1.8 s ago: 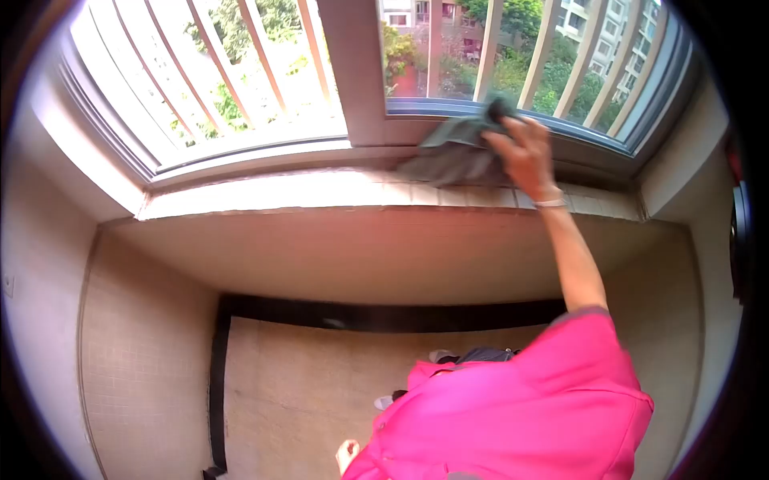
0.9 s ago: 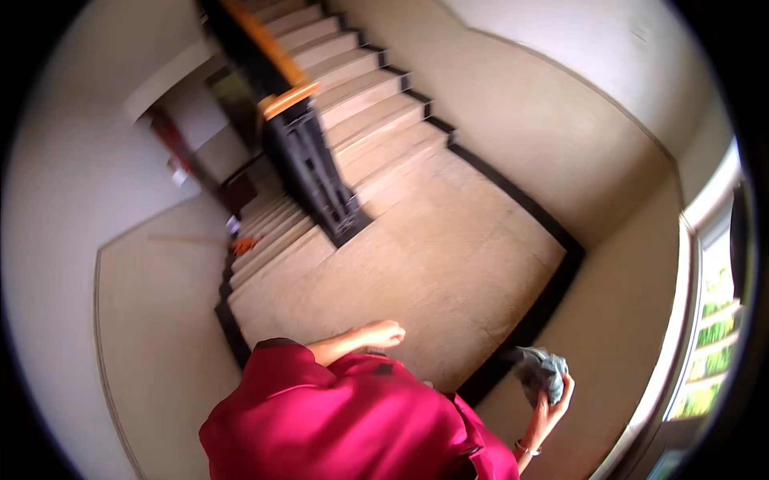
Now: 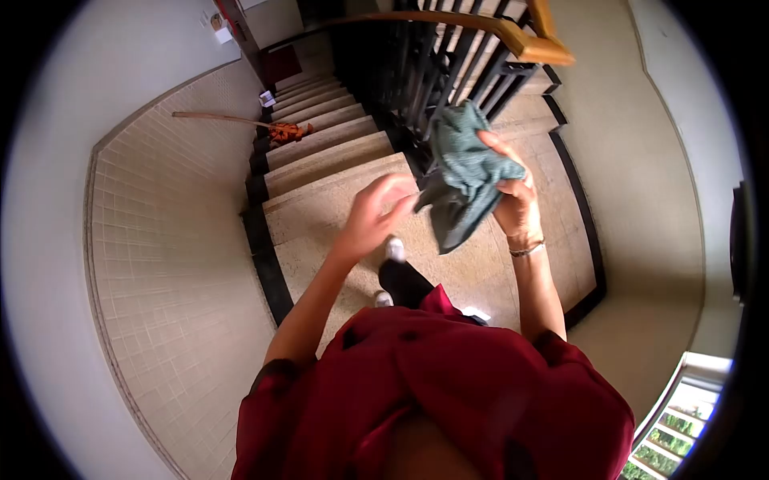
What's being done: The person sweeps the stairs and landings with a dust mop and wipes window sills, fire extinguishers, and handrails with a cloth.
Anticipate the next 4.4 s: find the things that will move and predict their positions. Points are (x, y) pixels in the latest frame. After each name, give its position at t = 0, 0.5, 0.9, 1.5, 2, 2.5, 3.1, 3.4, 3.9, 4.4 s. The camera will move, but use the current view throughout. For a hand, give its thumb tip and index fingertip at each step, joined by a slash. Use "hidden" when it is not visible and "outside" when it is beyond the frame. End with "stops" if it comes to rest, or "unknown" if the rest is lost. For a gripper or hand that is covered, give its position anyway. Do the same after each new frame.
grey-green cleaning cloth: (465, 172) (348, 53) (316, 35) (298, 23) outside outside (347, 6) outside (417, 21) (383, 27)
left hand: (411, 201)/(410, 189) (322, 52)/(317, 50) (296, 47)/(304, 49) (283, 21)/(292, 23) outside outside outside/(350, 2) (321, 1)/(325, 3) (307, 50)/(310, 52) (276, 84)/(278, 87)
right hand: (504, 186)/(485, 135) (362, 35)/(364, 35) (314, 12)/(322, 14) (321, 10)/(331, 3) (321, 1)/(326, 0) outside (354, 0)/outside outside (425, 22)/(429, 2) (386, 21)/(391, 10)

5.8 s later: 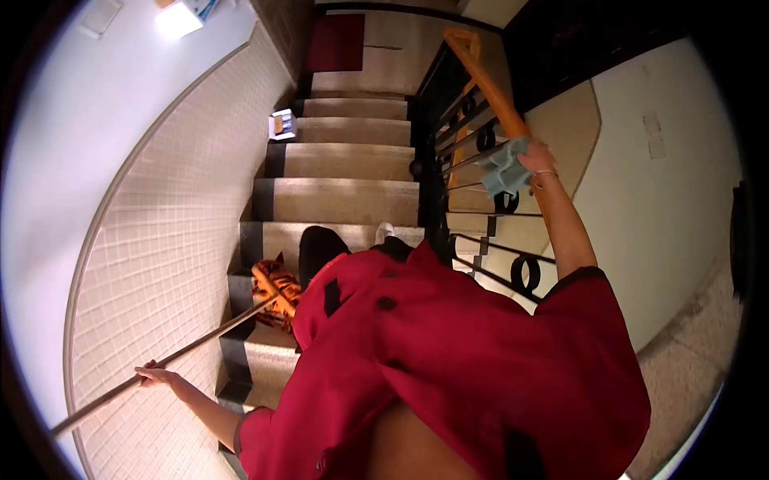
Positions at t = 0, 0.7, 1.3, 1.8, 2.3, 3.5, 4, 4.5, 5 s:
grey-green cleaning cloth: (506, 169) (478, 109) (459, 83) hidden hidden hidden hidden hidden hidden
orange rag mop with wooden handle: (274, 298) (276, 240) (270, 222) (273, 286) hidden (352, 366) (393, 354) (258, 304) (352, 294)
left hand: (134, 363)/(142, 368) (175, 195)/(169, 202) (281, 149)/(274, 144) (297, 194)/(292, 193) unknown
right hand: (518, 157)/(537, 136) (488, 95)/(499, 85) (462, 70)/(466, 56) (333, 47)/(299, 48) unknown

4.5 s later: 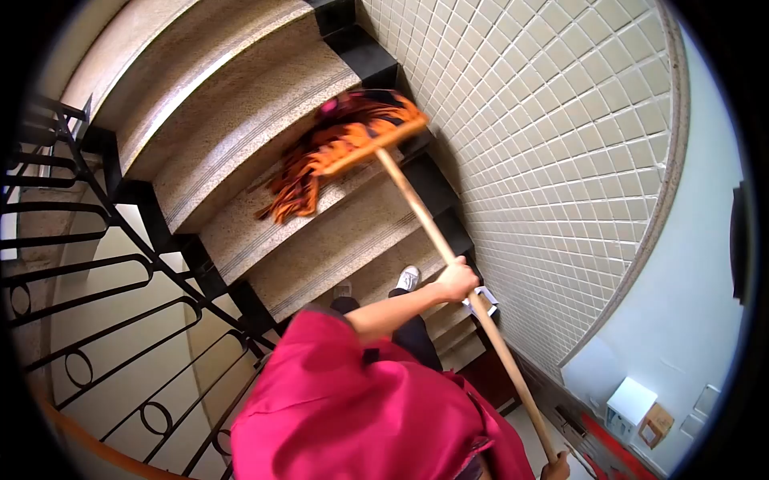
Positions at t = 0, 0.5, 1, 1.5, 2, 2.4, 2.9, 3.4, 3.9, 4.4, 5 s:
orange rag mop with wooden handle: (375, 144) (274, 239) (220, 298) (206, 164) (281, 1) (148, 109) (146, 263) (344, 205) (435, 208) (403, 229) (278, 362)
left hand: (459, 292)/(460, 290) (398, 318)/(396, 316) (343, 323)/(339, 323) (371, 308)/(369, 300) (390, 136)/(393, 132) (309, 163)/(308, 163) (278, 267)/(268, 274) (457, 343)/(456, 341) (475, 310)/(476, 308) (462, 295)/(463, 292) (344, 341)/(341, 347)
right hand: (553, 461)/(561, 451) (610, 405)/(619, 397) (594, 337)/(593, 324) (534, 392)/(536, 391) (522, 365)/(527, 356) (570, 322)/(572, 313) (585, 322)/(585, 308) (583, 461)/(585, 459) (580, 445)/(580, 443) (605, 445)/(614, 428) (602, 358)/(600, 348)

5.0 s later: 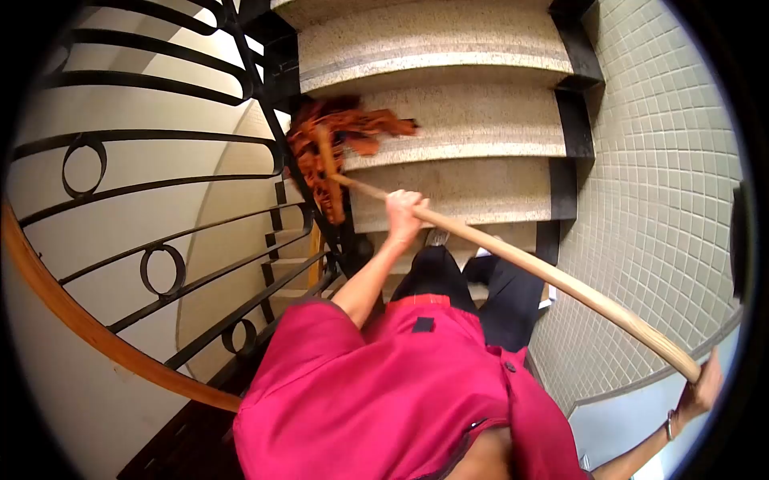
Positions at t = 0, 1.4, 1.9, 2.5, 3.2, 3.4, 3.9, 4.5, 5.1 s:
orange rag mop with wooden handle: (329, 170) (452, 91) (339, 79) (362, 85) (334, 64) (330, 63) (332, 67) (347, 90) (378, 78)
left hand: (430, 206)/(421, 210) (526, 259)/(529, 261) (471, 199)/(469, 198) (306, 83)/(300, 79) (275, 73)/(270, 76) (271, 73)/(266, 70) (275, 76)/(274, 75) (344, 108)/(329, 88) (430, 185)/(423, 179)
right hand: (706, 378)/(716, 359) (555, 392)/(558, 390) (586, 384)/(596, 371) (625, 353)/(631, 346) (600, 151)/(600, 141) (578, 119)/(576, 109) (614, 184)/(612, 174) (634, 378)/(637, 368) (535, 399)/(538, 394)

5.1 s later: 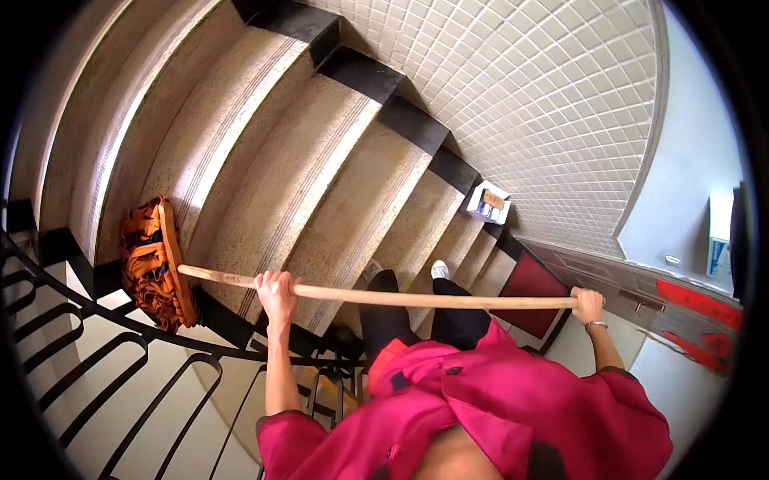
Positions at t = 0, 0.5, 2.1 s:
orange rag mop with wooden handle: (173, 266) (317, 161) (372, 255)
left hand: (299, 282)/(288, 287) (436, 224)/(438, 225) (482, 273)/(481, 272)
right hand: (578, 304)/(576, 299) (587, 313)/(589, 312) (644, 281)/(645, 270)

